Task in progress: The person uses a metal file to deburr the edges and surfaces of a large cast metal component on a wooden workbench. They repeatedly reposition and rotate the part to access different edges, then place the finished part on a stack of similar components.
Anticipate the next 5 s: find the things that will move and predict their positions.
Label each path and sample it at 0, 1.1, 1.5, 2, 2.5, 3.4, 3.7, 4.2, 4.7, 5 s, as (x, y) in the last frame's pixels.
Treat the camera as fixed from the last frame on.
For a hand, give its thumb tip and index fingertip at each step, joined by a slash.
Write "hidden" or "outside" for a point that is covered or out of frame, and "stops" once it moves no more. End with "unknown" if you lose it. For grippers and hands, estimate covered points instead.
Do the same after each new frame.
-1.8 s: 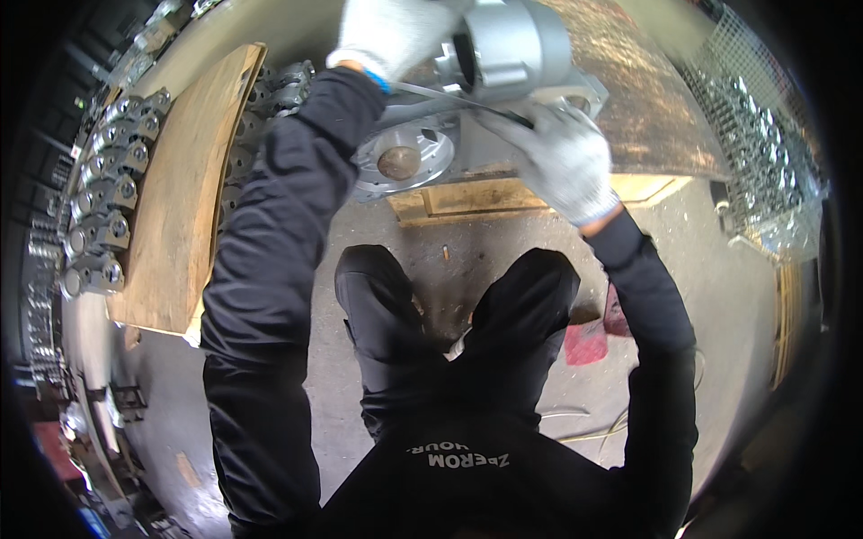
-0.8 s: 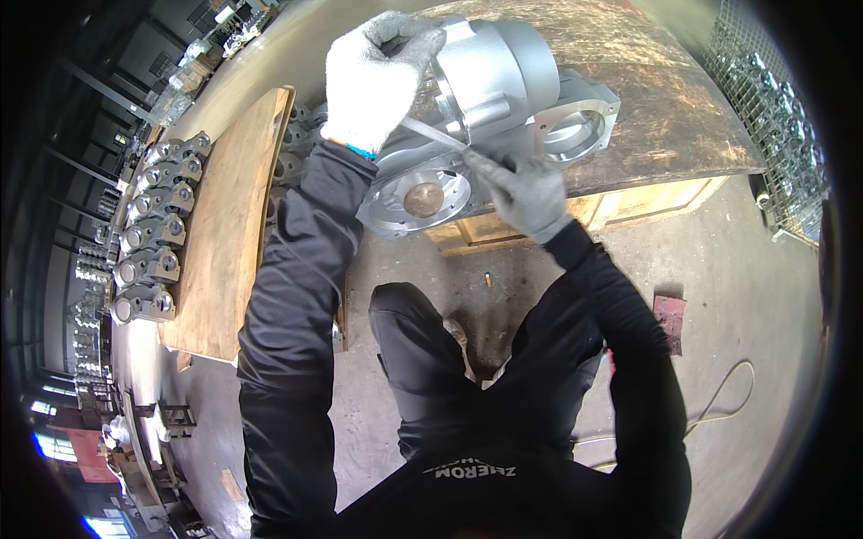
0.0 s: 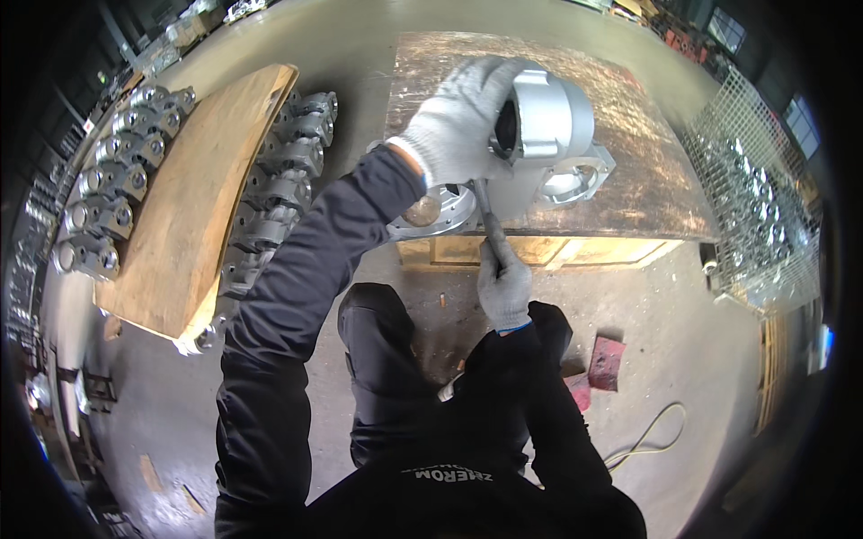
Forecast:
large silver cast metal housing: (512, 162) (510, 156) (507, 160) (498, 161) (497, 160) (498, 158) (503, 159) (486, 161) stops
flat metal file with green-black handle: (485, 209) (467, 155) (456, 183) (433, 158) (412, 180) (374, 188) (364, 194) (494, 216) (523, 195) (521, 189)
left hand: (499, 158)/(518, 62) (398, 217)/(378, 185) (406, 225)/(380, 191) (405, 221)/(384, 191) (410, 225)/(385, 192) (408, 221)/(381, 188) (406, 225)/(386, 194) (469, 220)/(478, 226) (503, 158)/(525, 201) (502, 154)/(522, 185)
right hand: (487, 223)/(491, 192) (477, 223)/(482, 187) (470, 223)/(472, 187) (452, 226)/(454, 191) (432, 226)/(427, 193) (404, 234)/(392, 208) (392, 240)/(387, 218) (515, 273)/(510, 242) (550, 232)/(547, 226) (545, 215)/(538, 202)

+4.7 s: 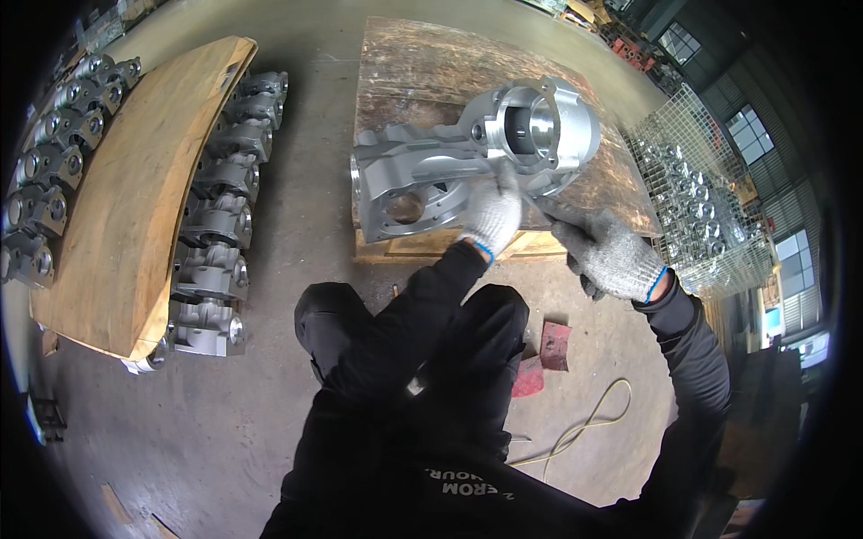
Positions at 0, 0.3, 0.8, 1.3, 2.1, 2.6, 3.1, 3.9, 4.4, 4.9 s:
flat metal file with green-black handle: (529, 197) (532, 192) (527, 201) (494, 144) (436, 131) (420, 131) (373, 132) (359, 143) (375, 124) (363, 121)
left hand: (503, 158)/(511, 199) (503, 154)/(510, 184) (501, 157)/(508, 183) (463, 169)/(488, 203) (395, 226)/(360, 189) (390, 227)/(361, 189) (390, 227)/(351, 187) (392, 228)/(357, 184) (385, 209)/(354, 167) (383, 204)/(357, 164)
right hand: (557, 232)/(545, 225) (558, 218)/(543, 204) (555, 228)/(542, 216) (534, 170)/(524, 164) (444, 123)/(452, 131) (442, 127)/(437, 130) (399, 126)/(407, 134) (378, 140)/(374, 141) (403, 130)/(395, 119) (393, 118)/(387, 117)

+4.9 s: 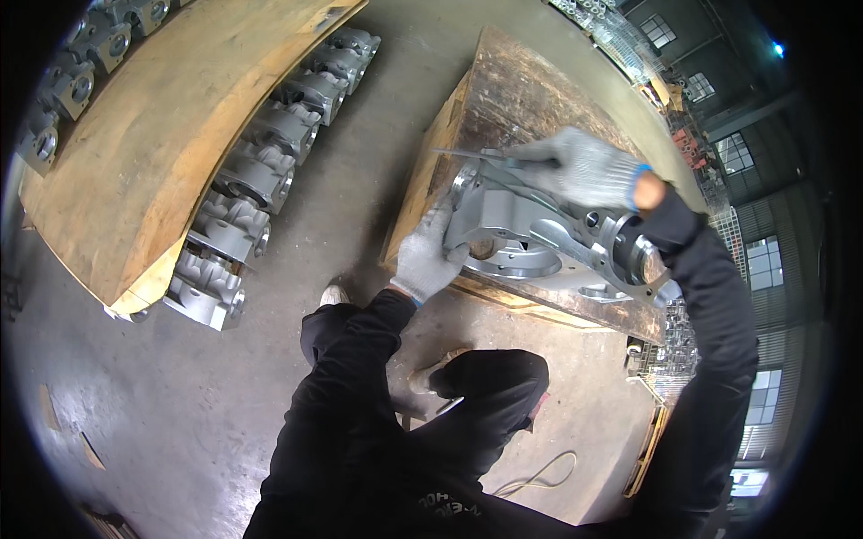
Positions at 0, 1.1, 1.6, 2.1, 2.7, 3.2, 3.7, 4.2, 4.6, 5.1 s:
flat metal file with green-black handle: (492, 159) (466, 157) (504, 171) (469, 168) (478, 174) (501, 194) (493, 201) (488, 178) (492, 173) (486, 206)
right hand: (531, 178)/(516, 166) (515, 181)/(494, 161) (554, 198)/(532, 175) (528, 174)/(513, 163) (538, 196)/(518, 181) (547, 232)/(534, 201) (542, 248)/(524, 216) (531, 220)/(516, 195) (538, 201)/(522, 189) (540, 244)/(523, 222)

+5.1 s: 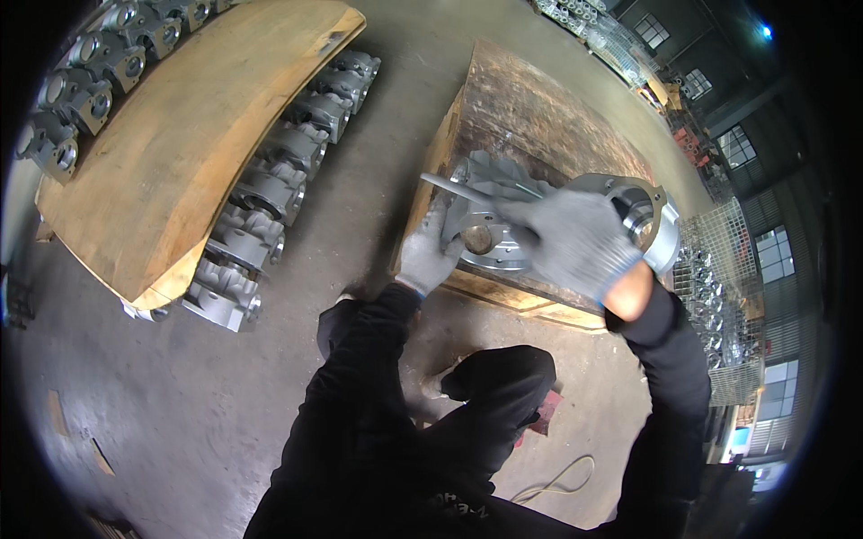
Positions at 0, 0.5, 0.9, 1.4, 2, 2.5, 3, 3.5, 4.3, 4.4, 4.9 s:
large silver cast metal housing: (550, 213) (556, 216) (556, 230) stops
flat metal file with green-black handle: (475, 197) (479, 217) (468, 211) (459, 318) (460, 308) (494, 331) (498, 310) (511, 301) (498, 274) (502, 279) (513, 274)
left hand: (456, 238)/(440, 194) (458, 240)/(435, 199) (435, 243)/(411, 222) (456, 268)/(464, 285) (444, 250)/(440, 271) (478, 266)/(480, 287) (483, 265)/(484, 282) (499, 250)/(503, 275) (481, 237)/(470, 247) (482, 241)/(469, 250) (478, 235)/(482, 256)
right hand: (525, 226)/(510, 209) (524, 253)/(506, 238) (497, 254)/(489, 235) (468, 358)/(450, 353) (471, 332)/(456, 317) (487, 360)/(500, 328) (486, 355)/(500, 322) (498, 339)/(509, 310) (521, 307)/(520, 286) (523, 308)/(520, 290) (536, 302)/(534, 285)

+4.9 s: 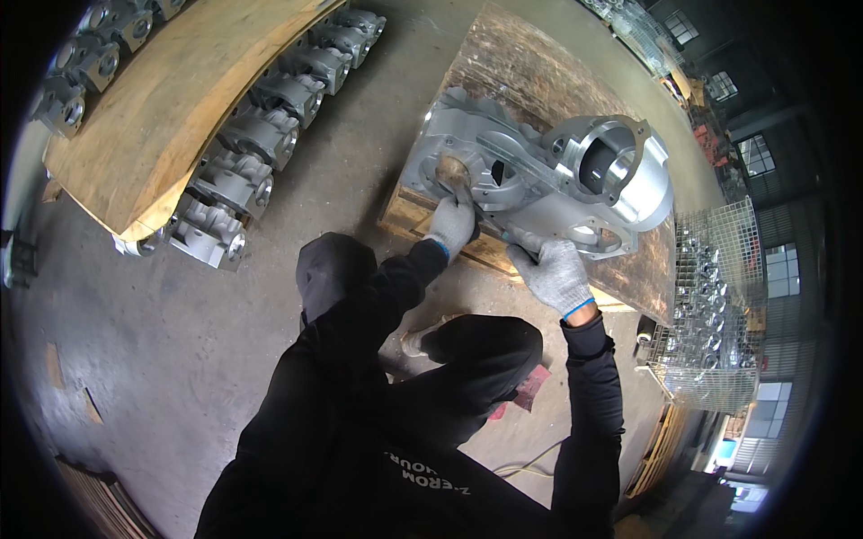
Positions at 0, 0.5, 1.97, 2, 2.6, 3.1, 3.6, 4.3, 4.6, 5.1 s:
large silver cast metal housing: (539, 182) (539, 182) (539, 182) (539, 182) (558, 173) (539, 141) (534, 142) (539, 137) (535, 133) (525, 132)
flat metal file with green-black handle: (488, 218) (491, 217) (488, 262) (483, 263) (438, 277) (438, 199) (445, 176) (455, 165) (444, 169) (445, 208)
left hand: (461, 183)/(467, 207) (466, 185)/(469, 206) (487, 193)/(472, 205) (495, 185)/(478, 198) (637, 95)/(630, 88) (612, 23)/(595, 23) (600, 12)/(583, 8) (601, 19)/(582, 20) (598, 15)/(582, 17) (597, 17)/(577, 15)
right hand: (511, 250)/(511, 233) (519, 251)/(518, 232) (495, 293)/(501, 276) (491, 299)/(496, 282) (437, 329)/(437, 317) (419, 233)/(416, 231) (426, 198)/(407, 201) (449, 192)/(428, 203) (447, 198)/(431, 212) (447, 244)/(434, 256)

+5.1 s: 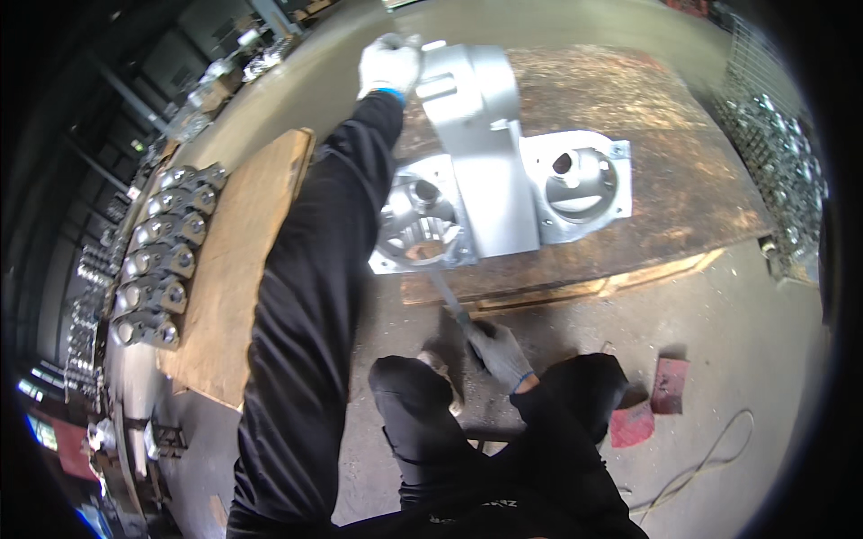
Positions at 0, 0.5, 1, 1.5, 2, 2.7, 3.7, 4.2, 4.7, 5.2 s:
large silver cast metal housing: (485, 175) (491, 191) (479, 209) (461, 204) (466, 204) (467, 204) (479, 215) (476, 214) (479, 212) (483, 197)
flat metal file with green-black handle: (448, 296) (691, 202) (658, 236) (633, 247) (625, 241) (666, 239) (395, 121) (376, 143) (385, 127) (448, 60)
left hand: (418, 37)/(411, 51) (422, 41)/(414, 56) (379, 91)/(392, 93) (364, 130)/(373, 128) (373, 99)/(385, 94) (373, 121)/(384, 121) (399, 157)/(413, 152) (396, 158)/(420, 157) (391, 157)/(422, 161) (411, 90)/(411, 119)
right hand: (463, 326)/(463, 340) (650, 226)/(656, 222) (597, 260)/(607, 263) (571, 276)/(592, 268) (568, 277)/(584, 269) (619, 278)/(620, 275) (453, 158)/(430, 124) (396, 148)/(415, 140) (413, 132)/(444, 116) (505, 88)/(485, 60)

